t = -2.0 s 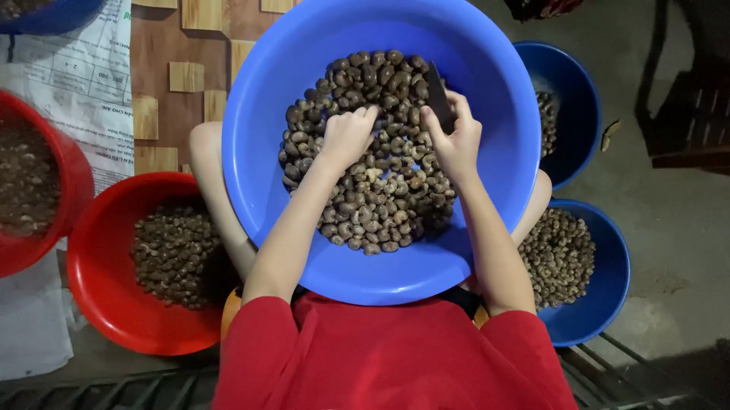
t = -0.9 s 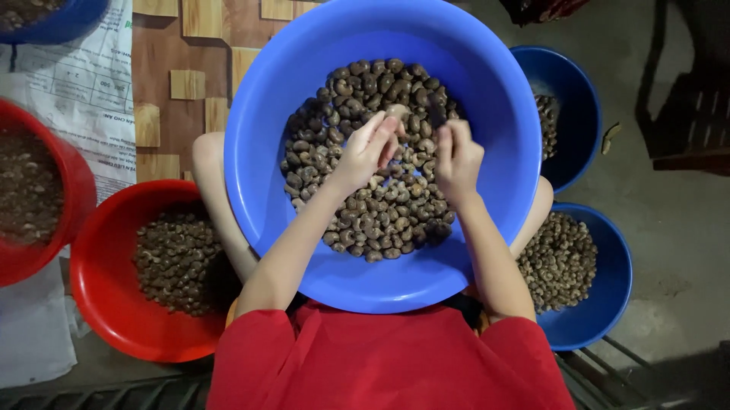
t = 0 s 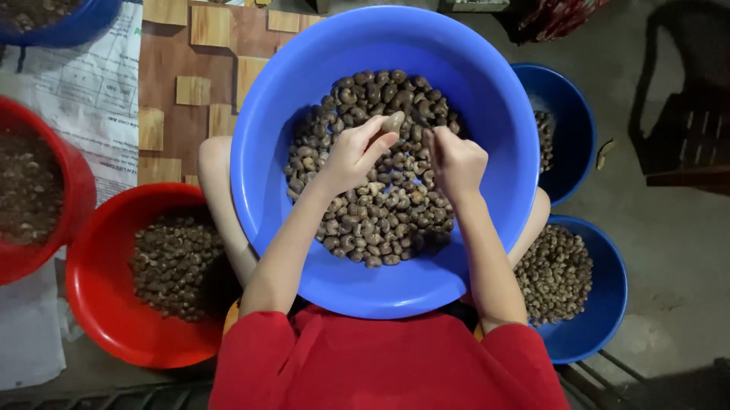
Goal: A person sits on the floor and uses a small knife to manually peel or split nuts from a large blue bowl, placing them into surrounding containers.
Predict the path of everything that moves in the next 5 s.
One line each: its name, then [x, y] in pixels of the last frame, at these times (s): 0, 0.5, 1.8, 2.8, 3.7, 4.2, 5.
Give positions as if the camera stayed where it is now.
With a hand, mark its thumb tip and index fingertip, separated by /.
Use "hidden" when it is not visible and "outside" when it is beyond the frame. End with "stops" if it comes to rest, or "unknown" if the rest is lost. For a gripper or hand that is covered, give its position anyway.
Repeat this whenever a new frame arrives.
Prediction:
small dark-bladed knife: [425, 126] [430, 134] [432, 133] [434, 141] [584, 129] [477, 114] [438, 127]
brown cashew nut: [394, 121] [392, 124] [394, 121] [395, 134] [578, 117] hidden hidden
left hand: [390, 135]/[399, 129] [390, 138]/[391, 122] [389, 131]/[395, 112] [396, 145]/[392, 130] [382, 155]/[391, 150] [390, 157]/[399, 141] [404, 135]/[409, 127]
right hand: [431, 132]/[433, 138] [429, 131]/[431, 141] [434, 134]/[441, 142] [438, 142]/[434, 146] [554, 114]/[587, 110] [457, 123]/[476, 118] [440, 134]/[432, 132]

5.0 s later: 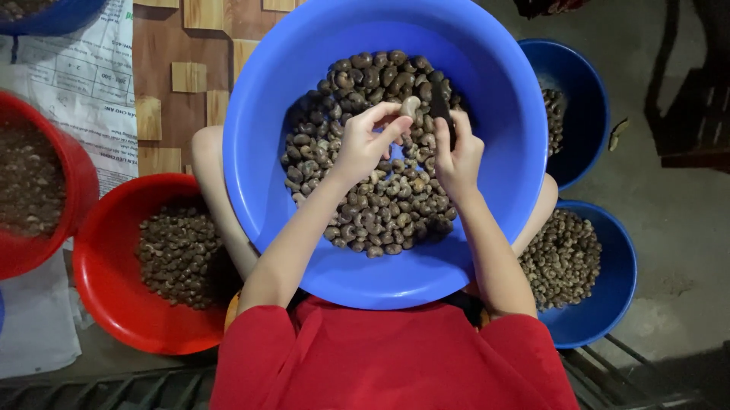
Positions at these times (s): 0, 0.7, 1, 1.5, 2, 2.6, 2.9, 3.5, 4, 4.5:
small dark-bladed knife: [441, 112] [437, 105] [436, 118] [438, 106] [428, 104] [435, 105] [434, 103] [431, 104] [607, 109] [504, 101]
brown cashew nut: [409, 107] [402, 109] [392, 102] [408, 128] [394, 103] [400, 130] [413, 125] [398, 111] hidden hidden
left hand: [405, 121]/[410, 112] [399, 118]/[401, 110] [391, 112]/[391, 107] [413, 139]/[410, 114] [391, 114]/[390, 97] [402, 137]/[404, 120] [417, 135]/[417, 120] [396, 121]/[394, 115] [367, 132]/[349, 107] [379, 159]/[376, 156]
right hand: [443, 120]/[435, 117] [446, 119]/[443, 117] [434, 125]/[429, 124] [417, 122]/[420, 129] [436, 121]/[438, 121] [432, 123]/[426, 123] [427, 123]/[420, 129] [433, 116]/[443, 130] [581, 98]/[607, 85] [476, 100]/[495, 95]

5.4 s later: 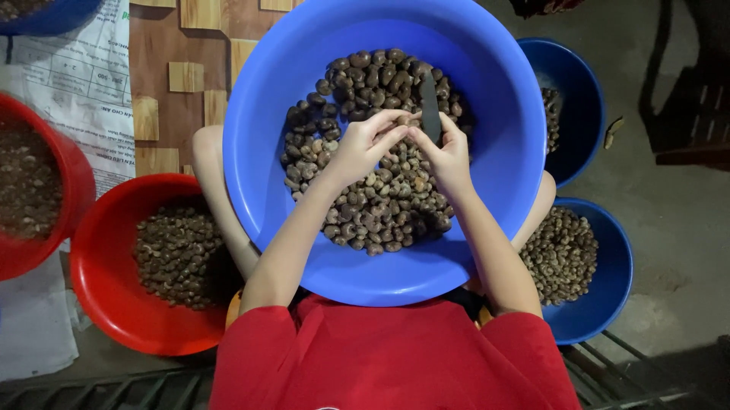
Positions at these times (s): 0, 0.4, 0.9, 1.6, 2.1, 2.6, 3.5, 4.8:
small dark-bladed knife: [430, 109] [424, 110] [428, 112] [417, 121] [417, 125] [415, 123] [422, 122] [416, 114]
brown cashew nut: [408, 122] [394, 107] [401, 115] [399, 122] [387, 121] [388, 120] [398, 120] [404, 124]
left hand: [403, 129]/[410, 118] [397, 118]/[393, 104] [401, 124]/[398, 109] [404, 136]/[403, 122] [389, 130]/[379, 130] [388, 129]/[384, 122] [403, 133]/[393, 118] [405, 133]/[405, 122]
right hand: [409, 131]/[414, 121] [430, 125]/[436, 129] [431, 122]/[434, 134] [416, 131]/[410, 139] [428, 133]/[432, 136] [425, 132]/[434, 143] [425, 130]/[423, 140] [425, 123]/[430, 133]

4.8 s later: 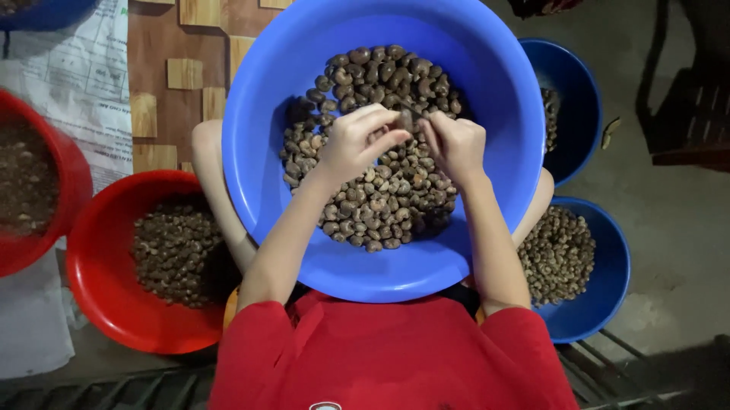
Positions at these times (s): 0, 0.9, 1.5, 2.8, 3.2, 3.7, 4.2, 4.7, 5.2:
small dark-bladed knife: [415, 112] hidden hidden [420, 109] [439, 94] [443, 104] [433, 113] [437, 123] [433, 102]
brown cashew nut: hidden hidden hidden [394, 97] [422, 125] [418, 118] [403, 103] [401, 104] [413, 132]
left hand: [405, 130]/[404, 119] [367, 139]/[366, 139] [368, 133]/[366, 133] [390, 106]/[391, 92] [414, 134]/[422, 120] [410, 127]/[416, 121] [398, 111]/[405, 106] [398, 115]/[404, 108] [410, 140]/[413, 118]
right hand: [423, 121]/[429, 130] [647, 401]/[669, 397] outside [428, 122]/[428, 119] [432, 113]/[430, 127] [423, 118]/[431, 115] [438, 123]/[439, 127] [442, 125]/[441, 128] [425, 124]/[422, 131]

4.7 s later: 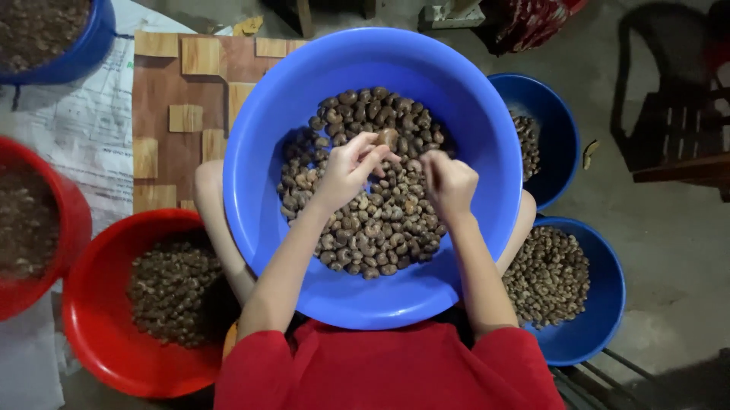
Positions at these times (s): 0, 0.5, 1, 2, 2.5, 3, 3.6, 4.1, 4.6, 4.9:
small dark-bladed knife: [422, 155] [417, 136] [417, 144] [415, 135] [427, 138] [415, 109] [392, 126] [421, 114] [400, 144] [412, 142]
brown cashew nut: [387, 139] [400, 164] [389, 146] [385, 144] [406, 158] hidden hidden hidden hidden hidden
left hand: [384, 149]/[390, 142] [397, 171]/[398, 151] [391, 155]/[392, 140] [384, 154]/[380, 148] [403, 169]/[407, 157] [369, 168]/[363, 157] [388, 137]/[386, 124] [388, 141]/[389, 129] [374, 135]/[375, 120] [377, 140]/[376, 127]
right hand: [426, 156]/[425, 159] [410, 156]/[408, 163] [419, 153]/[414, 157] [422, 147]/[430, 156] [404, 161]/[411, 155] [406, 121]/[415, 104] [386, 149]/[389, 140] [409, 130]/[410, 135] [411, 152]/[414, 158] [421, 149]/[423, 162]

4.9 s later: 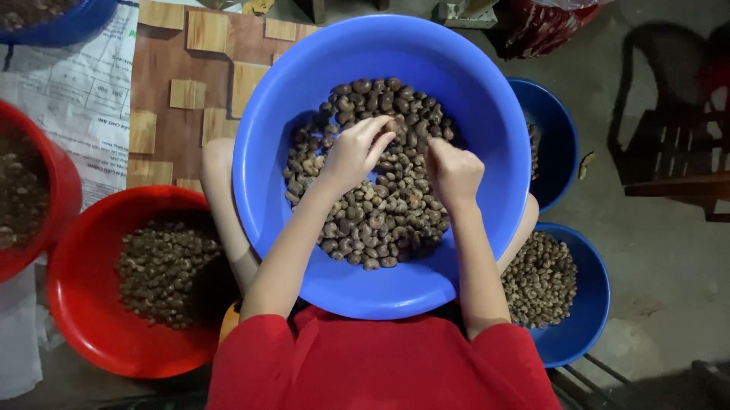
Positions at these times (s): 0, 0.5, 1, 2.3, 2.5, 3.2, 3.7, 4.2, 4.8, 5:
small dark-bladed knife: [424, 138] [427, 130] [441, 128] [424, 133] [430, 131] [433, 134] [593, 144] [494, 125] [432, 144] [430, 142]
brown cashew nut: [395, 126] [398, 130] [419, 143] [408, 161] [414, 156] [402, 157] hidden hidden hidden hidden
left hand: [391, 133]/[391, 120] [393, 139]/[395, 124] [408, 151]/[411, 144] [413, 170]/[411, 154] [419, 167]/[421, 147] [401, 160]/[398, 150] [399, 155]/[388, 146] [417, 167]/[422, 161] [417, 170]/[419, 152] [410, 165]/[416, 152]
right hand: [432, 146]/[433, 159] [429, 139]/[437, 148] [425, 141]/[422, 146] [424, 154]/[414, 164] [429, 160]/[412, 153] [437, 143]/[442, 155] [556, 130]/[591, 124] [488, 128]/[494, 127] [417, 151]/[424, 154] [409, 158]/[423, 146]

